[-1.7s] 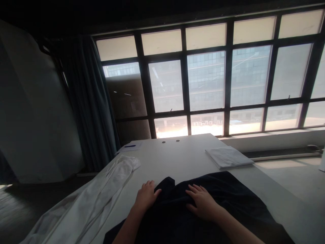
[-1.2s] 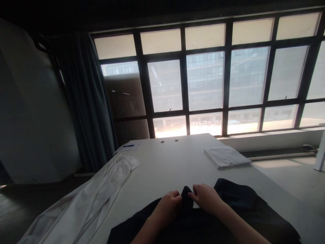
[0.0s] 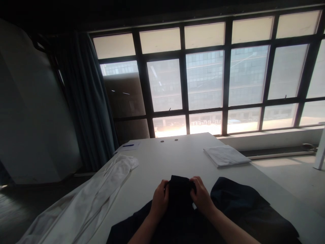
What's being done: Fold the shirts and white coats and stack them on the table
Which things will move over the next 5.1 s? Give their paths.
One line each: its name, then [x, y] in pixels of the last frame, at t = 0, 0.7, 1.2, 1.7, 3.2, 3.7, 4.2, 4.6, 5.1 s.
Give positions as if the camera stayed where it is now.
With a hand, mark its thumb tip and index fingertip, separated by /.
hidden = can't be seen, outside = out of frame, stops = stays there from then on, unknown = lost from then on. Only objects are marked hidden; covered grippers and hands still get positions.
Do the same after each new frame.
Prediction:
left hand: [168, 184]/[170, 185] [164, 181]/[166, 182] [173, 186]/[170, 178] [174, 193]/[177, 183] [170, 191]/[172, 190] [173, 187]/[174, 188] [173, 190]/[175, 189] [174, 189]/[175, 187] [173, 191]/[173, 192]
right hand: [195, 190]/[190, 182] [193, 190]/[189, 188] [193, 191]/[188, 193] [193, 194]/[188, 195] [192, 187]/[188, 190] [190, 186]/[188, 188] [190, 191]/[184, 187] [189, 189]/[187, 190] [190, 187]/[188, 189]

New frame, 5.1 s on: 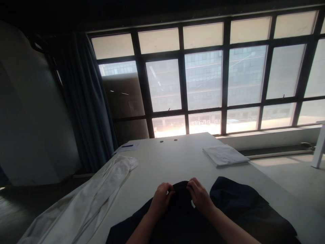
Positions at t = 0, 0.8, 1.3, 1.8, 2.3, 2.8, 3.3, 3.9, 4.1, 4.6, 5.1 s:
left hand: [172, 191]/[173, 192] [174, 192]/[174, 194] [172, 187]/[171, 193] [172, 188]/[172, 191] [177, 195]/[179, 195] [172, 190]/[173, 192] [178, 198]/[180, 199] [170, 186]/[171, 188] [169, 185]/[170, 187] [169, 184]/[170, 189] [166, 181]/[166, 181]
right hand: [190, 187]/[187, 189] [187, 188]/[187, 192] [188, 187]/[188, 190] [188, 185]/[189, 188] [184, 196]/[183, 196] [187, 189]/[186, 192] [185, 198]/[181, 197] [188, 186]/[187, 188] [188, 187]/[187, 189] [189, 186]/[188, 188] [191, 184]/[189, 185]

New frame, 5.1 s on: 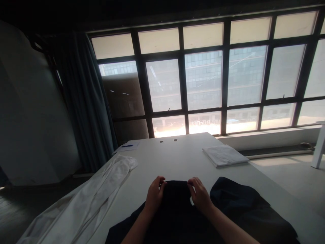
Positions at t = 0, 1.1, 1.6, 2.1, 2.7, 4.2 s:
dark navy shirt: [196, 222] [195, 221] [195, 216] [194, 206] [192, 204] [198, 202]
left hand: [165, 181]/[165, 181] [157, 195]/[158, 185] [151, 191]/[150, 190] [158, 189]/[156, 176] [171, 222]/[166, 195] [148, 231]/[152, 213]
right hand: [191, 184]/[188, 185] [199, 192]/[200, 187] [227, 179]/[228, 178] unknown

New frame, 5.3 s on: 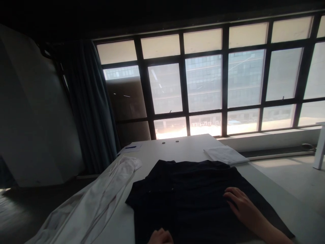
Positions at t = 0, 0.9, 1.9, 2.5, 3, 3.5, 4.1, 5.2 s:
dark navy shirt: [198, 202] [199, 202] [199, 202] [199, 200] [198, 196] [196, 192] [194, 196] [195, 197]
right hand: [230, 203]/[224, 198] [178, 227]/[175, 223] [177, 235]/[180, 234] [206, 232]/[195, 224] [266, 214]/[260, 212] [265, 198]/[262, 195] [256, 199]/[254, 200] [259, 199]/[259, 202]

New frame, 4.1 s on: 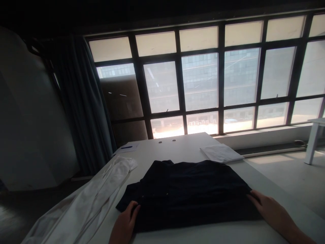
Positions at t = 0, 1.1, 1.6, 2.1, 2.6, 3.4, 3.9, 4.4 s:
left hand: [138, 205]/[139, 207] [171, 198]/[172, 200] [177, 199]/[175, 201] [177, 199]/[180, 201] [188, 222]/[186, 200] [212, 226]/[216, 213] [210, 226]/[210, 203] [184, 219]/[184, 196]
right hand: [250, 196]/[248, 197] [253, 196]/[253, 199] [253, 196]/[252, 198] [250, 197]/[246, 193] [249, 198]/[241, 191] [219, 220]/[210, 211] [217, 231]/[206, 209] [240, 205]/[231, 195]

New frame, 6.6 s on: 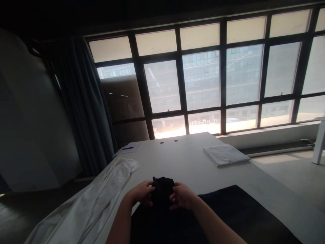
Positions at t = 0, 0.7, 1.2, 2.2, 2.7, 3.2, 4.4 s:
dark navy shirt: [201, 220] [198, 223] [198, 222] [196, 220] [196, 217] [194, 205] [199, 219]
left hand: [157, 187]/[155, 185] [139, 200]/[145, 202] [142, 209]/[141, 207] [144, 210]/[142, 207] [147, 202]/[143, 202] [153, 177]/[149, 179] [178, 218]/[182, 208]
right hand: [173, 188]/[171, 186] [175, 208]/[175, 211] [174, 205]/[175, 200] [216, 197]/[215, 194] [238, 186]/[237, 186] [223, 164]/[225, 165] [252, 195]/[247, 192]

